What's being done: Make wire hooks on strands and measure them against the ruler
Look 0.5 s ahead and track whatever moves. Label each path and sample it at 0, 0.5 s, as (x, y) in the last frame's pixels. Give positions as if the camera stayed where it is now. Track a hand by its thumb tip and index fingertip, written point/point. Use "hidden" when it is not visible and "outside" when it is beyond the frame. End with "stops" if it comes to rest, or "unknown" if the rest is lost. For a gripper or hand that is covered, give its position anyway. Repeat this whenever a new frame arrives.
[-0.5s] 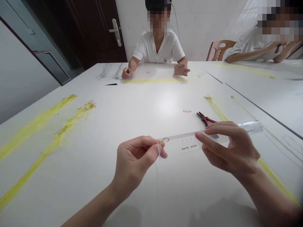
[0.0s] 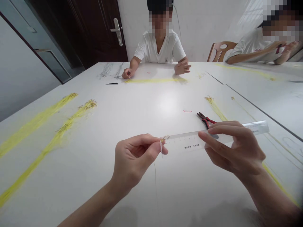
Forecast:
left hand: (159, 144)/(166, 148) (160, 144)/(170, 144)

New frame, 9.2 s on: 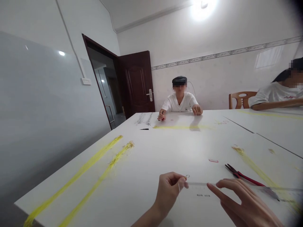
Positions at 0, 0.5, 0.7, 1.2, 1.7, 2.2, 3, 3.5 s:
clear plastic ruler: (237, 193) (240, 194) (241, 194) (240, 199) (243, 203) (241, 191) (231, 187) (230, 187)
small wire hook on thin strand: (187, 177) (187, 177) (188, 177) (167, 152) (167, 114) (186, 159) (188, 177) (188, 176)
left hand: (185, 177)/(188, 184) (185, 177)/(188, 184) (185, 177)/(188, 185) (168, 150)/(170, 153) (166, 111)/(167, 115) (184, 161)/(185, 168) (184, 181)/(183, 187) (185, 180)/(184, 187)
right hand: (225, 196)/(208, 185) (226, 195)/(208, 185) (226, 196)/(208, 185) (237, 200)/(219, 187) (240, 199)/(225, 186) (239, 191)/(225, 179) (229, 187)/(214, 175) (229, 186)/(214, 175)

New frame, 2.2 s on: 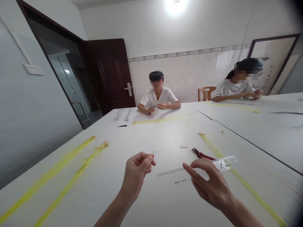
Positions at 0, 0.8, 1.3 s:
clear plastic ruler: (196, 173) (190, 170) (190, 170)
small wire hook on thin strand: (154, 153) (157, 170) (157, 169)
left hand: (152, 156)/(153, 163) (153, 174)/(151, 181) (154, 173)/(152, 181)
right hand: (196, 172)/(185, 165) (190, 170)/(177, 164) (190, 170)/(177, 163)

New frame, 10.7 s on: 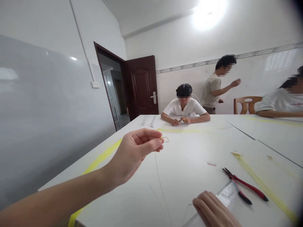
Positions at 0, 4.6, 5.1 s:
clear plastic ruler: (212, 208) hidden (209, 216)
small wire hook on thin strand: (191, 204) hidden (187, 211)
left hand: (163, 140)/(161, 136) (88, 178)/(88, 173) (76, 193)/(76, 188)

